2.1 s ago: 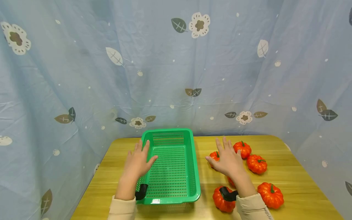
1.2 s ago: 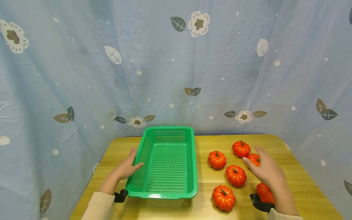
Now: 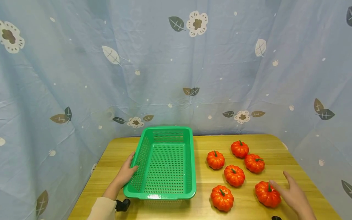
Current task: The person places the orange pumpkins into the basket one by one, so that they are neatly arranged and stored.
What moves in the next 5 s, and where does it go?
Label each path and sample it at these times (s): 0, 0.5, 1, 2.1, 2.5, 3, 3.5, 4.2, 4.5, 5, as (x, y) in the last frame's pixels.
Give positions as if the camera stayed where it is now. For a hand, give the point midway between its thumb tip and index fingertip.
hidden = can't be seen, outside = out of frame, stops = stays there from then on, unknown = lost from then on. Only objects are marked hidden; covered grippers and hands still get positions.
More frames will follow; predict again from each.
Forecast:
orange pumpkin: (267, 194) (267, 194) (266, 192) (266, 175) (240, 148) (203, 132) (171, 129) (156, 139) (156, 144) (156, 147)
right hand: (278, 175) (271, 186) (266, 188) (265, 171) (239, 146) (201, 130) (168, 128) (153, 140) (154, 144) (154, 146)

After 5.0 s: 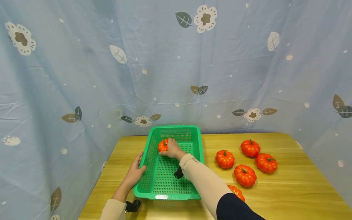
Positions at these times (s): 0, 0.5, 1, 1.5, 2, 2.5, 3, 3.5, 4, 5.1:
right hand: (162, 146) (161, 148) (161, 146) (161, 141) (164, 129) (178, 119) (220, 123) (249, 138) (271, 156) (271, 164)

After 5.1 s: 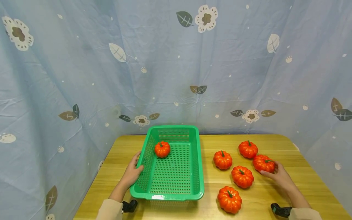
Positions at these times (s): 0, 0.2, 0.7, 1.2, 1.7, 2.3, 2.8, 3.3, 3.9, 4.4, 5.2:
orange pumpkin: (264, 164) (264, 164) (266, 164) (267, 164) (269, 152) (242, 130) (214, 123) (190, 125) (179, 133) (178, 139) (180, 146)

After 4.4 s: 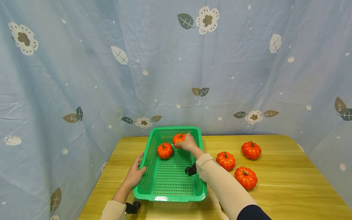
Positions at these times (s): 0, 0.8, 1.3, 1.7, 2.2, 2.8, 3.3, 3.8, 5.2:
orange pumpkin: (180, 141) (183, 148) stops
right hand: (181, 139) (182, 144) (183, 146) (184, 147) (184, 145) (181, 134) (195, 124) (220, 126) (257, 147)

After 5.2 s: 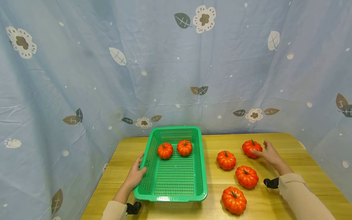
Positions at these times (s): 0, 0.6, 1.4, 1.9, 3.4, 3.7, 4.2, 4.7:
orange pumpkin: (252, 149) (252, 149) (255, 145) (246, 130) (161, 155) (159, 161) (159, 165) (160, 168)
right hand: (258, 146) (254, 149) (257, 145) (247, 129) (161, 153) (159, 158) (159, 163) (159, 166)

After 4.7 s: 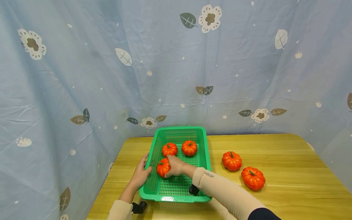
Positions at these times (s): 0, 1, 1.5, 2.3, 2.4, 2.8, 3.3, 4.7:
right hand: (164, 166) (166, 168) (167, 165) (191, 134) (197, 134) (225, 138) (249, 153) (255, 176)

